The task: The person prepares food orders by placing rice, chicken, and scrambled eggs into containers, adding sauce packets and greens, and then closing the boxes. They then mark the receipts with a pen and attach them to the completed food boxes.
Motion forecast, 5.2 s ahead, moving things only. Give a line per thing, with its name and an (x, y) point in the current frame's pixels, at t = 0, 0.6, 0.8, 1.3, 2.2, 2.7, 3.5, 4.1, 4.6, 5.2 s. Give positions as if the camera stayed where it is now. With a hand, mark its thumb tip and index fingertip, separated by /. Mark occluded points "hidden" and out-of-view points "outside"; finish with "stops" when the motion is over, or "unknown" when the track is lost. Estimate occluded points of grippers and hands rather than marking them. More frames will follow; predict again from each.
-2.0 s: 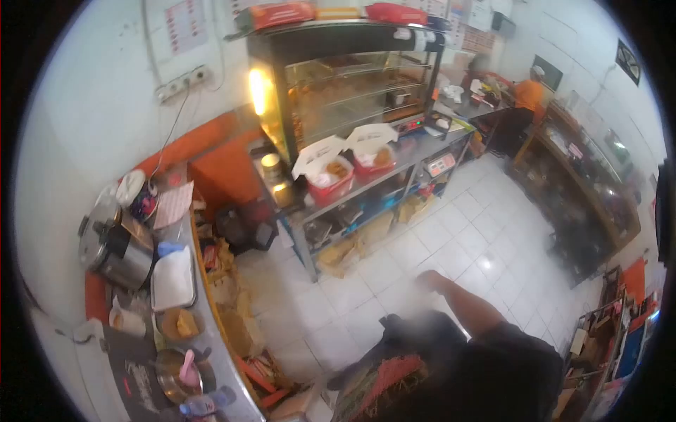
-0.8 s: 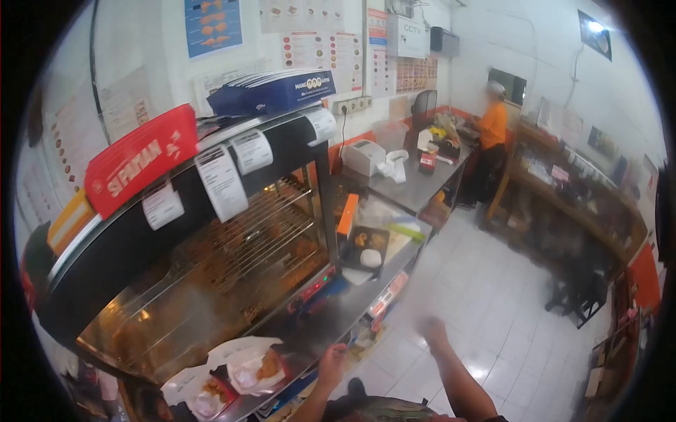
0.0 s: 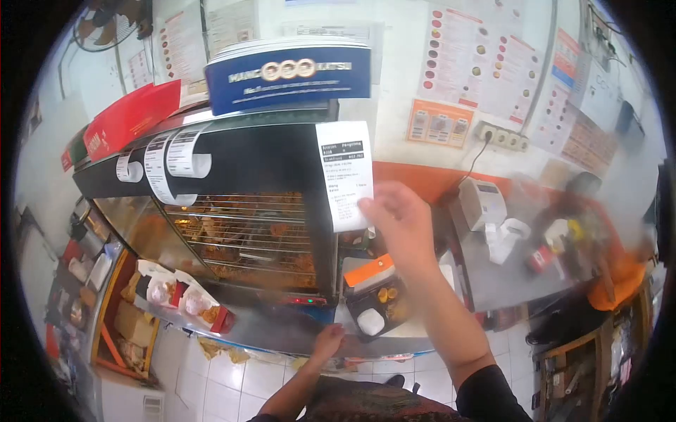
short white receipt: (346, 175) (411, 225) (430, 234) (463, 255) (510, 268) (529, 258) (515, 269) (516, 285) stops
black meal box with orange lid: (377, 301) (381, 301) (380, 301) (383, 302) (421, 300) (470, 277) (477, 265) (512, 254) (509, 258) (507, 260)
left hand: (343, 331)/(342, 328) (359, 320)/(352, 324) (356, 319)/(350, 324) (362, 325)/(366, 319) (392, 317)/(401, 314) (451, 292)/(452, 289) (462, 280)/(462, 277) (500, 261)/(501, 261) (497, 262)/(496, 258) (450, 306)/(450, 300)
right hand: (363, 202)/(366, 193) (426, 232)/(425, 225) (443, 240)/(442, 234) (473, 261)/(473, 256) (517, 272)/(511, 270) (533, 263)/(530, 262) (520, 274)/(520, 270) (522, 282)/(523, 279) (521, 284)/(526, 282) (494, 280)/(497, 273)

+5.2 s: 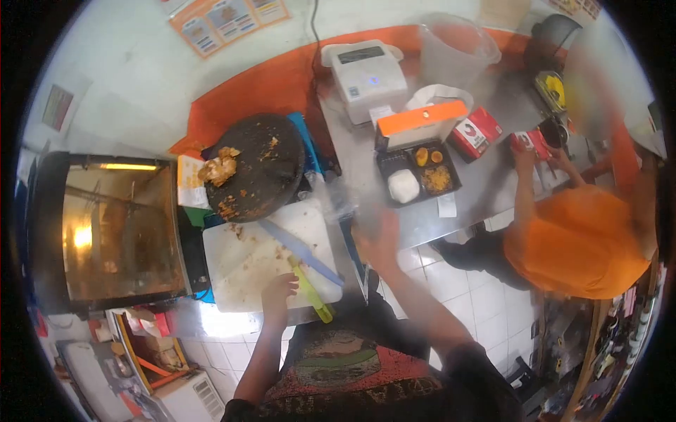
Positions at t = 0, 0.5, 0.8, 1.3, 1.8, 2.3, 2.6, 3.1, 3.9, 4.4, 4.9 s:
red and white chicken box: (156, 322) (156, 322) (156, 322) (156, 322) (161, 315) (163, 312) (166, 312) (168, 310) stops
long white receipt: (55, 322) (55, 322) (55, 322) (55, 322) (55, 322) (60, 330) (66, 337) (81, 350) (89, 348) (114, 344) (140, 342)
clear plastic bag: (337, 198) (269, 260) (234, 292) (193, 332) (87, 352) (85, 347) (93, 357) (97, 360) (106, 358) (133, 353) (162, 353)
paper-wrapped rice portion: (129, 327) (129, 327) (129, 327) (129, 327) (129, 327) (129, 327) (129, 327) (129, 327) (129, 327) (139, 321) (135, 347)
left hand: (289, 290)/(294, 276) (253, 298)/(240, 283) (209, 307)/(203, 298) (144, 335)/(141, 333) (141, 328)/(134, 324) (142, 322)/(139, 318) (142, 323)/(140, 318) (142, 320)/(141, 316) (141, 322)/(137, 316) (142, 322)/(134, 314) (137, 348)/(134, 346)
right hand: (373, 227)/(379, 213) (267, 291)/(258, 281) (241, 299)/(229, 283) (197, 326)/(193, 319) (80, 342)/(72, 329) (74, 335)/(74, 330) (81, 342)/(84, 340) (87, 346)/(91, 343) (95, 342)/(99, 343) (124, 339)/(130, 342) (154, 339)/(161, 347)

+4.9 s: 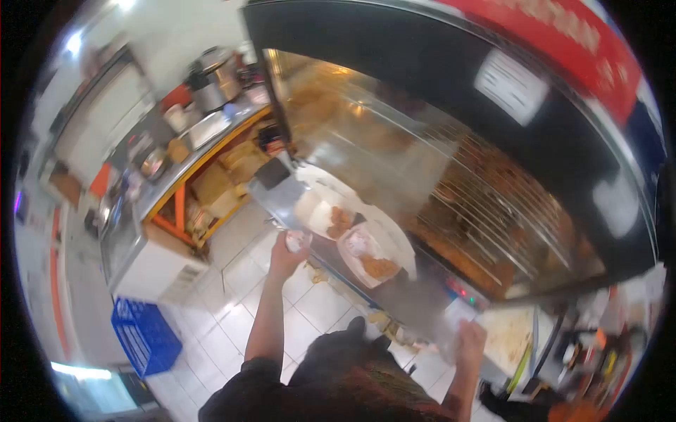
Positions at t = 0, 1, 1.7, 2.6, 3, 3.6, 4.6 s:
long white receipt: (461, 314) hidden (193, 123) (179, 120) (188, 129) (182, 114) hidden
clear plastic bag: (449, 343) (213, 203) (200, 146) hidden hidden (182, 136) (180, 341)
paper-wrapped rice portion: (298, 241) (173, 211) (166, 162) (169, 166) (169, 166) (169, 166) hidden
left hand: (307, 250)/(296, 235) (175, 210)/(174, 209) (166, 158)/(160, 159) (127, 145)/(129, 145) (127, 165)/(133, 165) (123, 133)/(127, 128) (281, 204)/(288, 191)
right hand: (461, 322)/(458, 337) (212, 194)/(216, 198) (207, 131)/(209, 136) (187, 121)/(190, 124) (193, 131)/(198, 133) (188, 129)/(190, 133) (186, 353)/(186, 350)

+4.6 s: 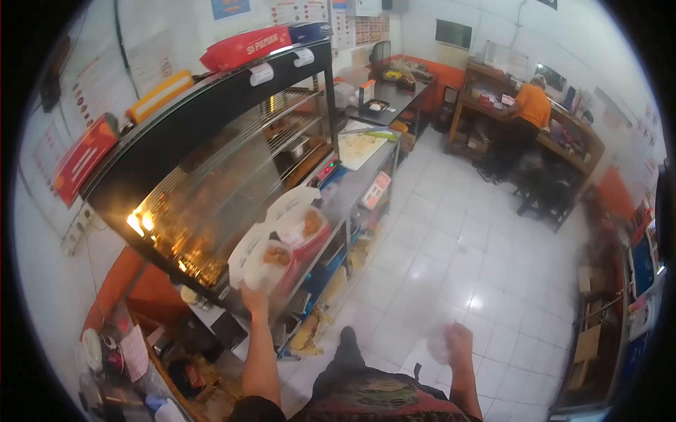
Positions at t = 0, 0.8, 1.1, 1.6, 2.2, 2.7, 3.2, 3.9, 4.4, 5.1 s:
red and white chicken box: (270, 264) (270, 264) (270, 264) (268, 264) (272, 274) (272, 277) (275, 254) (281, 252) stops
red and white chicken box: (302, 228) (302, 228) (302, 228) (300, 234) (305, 239) (308, 235) (308, 212) stops
long white receipt: hidden (357, 186) (334, 186) (346, 186) (352, 191) (329, 178) (305, 221) stops
clear plastic bag: (440, 344) (370, 204) (356, 196) (365, 195) (368, 200) (345, 189) (332, 210) (331, 173) (343, 155) (366, 134)
left hand: (263, 279)/(250, 279) (270, 240)/(262, 243) (325, 187)/(325, 189) (296, 218)/(290, 219) (292, 235)/(286, 236) (293, 237)/(284, 238) (304, 214)/(296, 208) (329, 182)/(325, 183) (357, 177)/(354, 171) (243, 180)/(228, 206)
right hand: (447, 327)/(444, 333) (364, 192)/(359, 186) (344, 188)/(333, 183) (356, 188)/(346, 184) (358, 191)/(350, 185) (334, 181)/(328, 175) (317, 220)/(308, 216) (339, 172)/(334, 168) (358, 157)/(349, 158) (365, 126)/(364, 125)

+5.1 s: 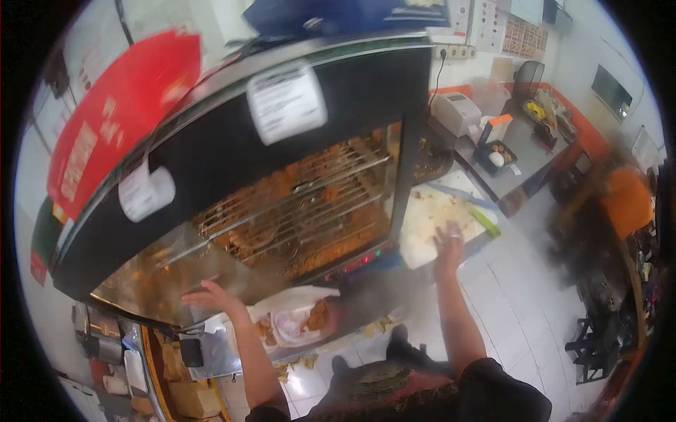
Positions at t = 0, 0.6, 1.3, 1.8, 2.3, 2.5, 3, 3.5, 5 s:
red and white chicken box: (265, 330) (265, 330) (265, 330) (265, 330) (265, 330) (265, 330) (265, 330) (250, 336) (292, 322)
red and white chicken box: (302, 320) (302, 320) (302, 320) (302, 320) (302, 320) (302, 320) (302, 320) (305, 320) (356, 301)
clear plastic bag: (448, 243) (439, 232) (415, 206) (413, 225) (426, 269) (429, 281) (435, 304) (407, 317) hidden
white rice ball: (244, 339) (244, 339) (244, 339) (244, 339) (244, 339) (244, 339) (244, 339) (247, 340) (286, 328)
sliding glass warmer door: (180, 283) (315, 213) (334, 209) stops
left hand: (202, 281)/(185, 298) (325, 238)/(278, 255) (315, 176)/(291, 111) (360, 85)/(355, 51) (386, 141)/(384, 95) (404, 244)/(406, 230) (315, 326)/(311, 317) (278, 329)/(271, 324) (324, 312)/(316, 307)
right hand: (452, 232)/(455, 222) (442, 224)/(440, 222) (417, 167)/(421, 148) (422, 223)/(422, 206) (454, 232)/(453, 220) (472, 216)/(472, 205) (432, 276)/(427, 270) (407, 288)/(404, 282) (404, 284)/(401, 282)

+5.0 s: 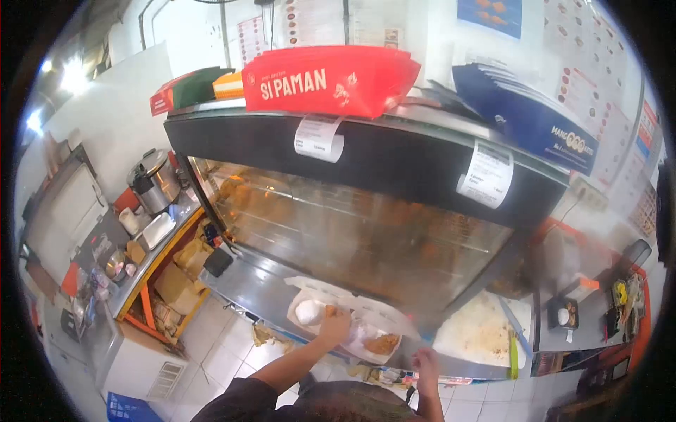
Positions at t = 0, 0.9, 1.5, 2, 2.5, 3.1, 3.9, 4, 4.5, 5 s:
red and white chicken box: (316, 311) (326, 312) (410, 355) (535, 372) (595, 330) (589, 306) stops
red and white chicken box: (374, 339) (380, 346) (454, 393) (546, 410) (601, 362) (602, 317) stops
long white receipt: (316, 310) (316, 310) (316, 310) (316, 310) (316, 310) (316, 310) (600, 314) (601, 314) (627, 313) (605, 327)
white rice ball: (307, 311) (320, 312) (400, 350) (527, 368) (590, 329) (585, 308) stops
left hand: (346, 325)/(344, 317) (350, 326)/(352, 319) (432, 372)/(433, 366) (536, 392)/(536, 389) (596, 349)/(595, 348) (597, 310)/(594, 309) (594, 324)/(592, 324) (597, 321)/(595, 321) (600, 326)/(599, 325) (604, 318)/(604, 318)
right hand: (420, 354)/(419, 351) (388, 363)/(392, 358) (453, 411)/(457, 403) outside (585, 409)/(580, 411) (616, 353)/(614, 353) (597, 321)/(597, 322) (599, 321)/(599, 321) (626, 319)/(627, 318) (607, 332)/(610, 325)

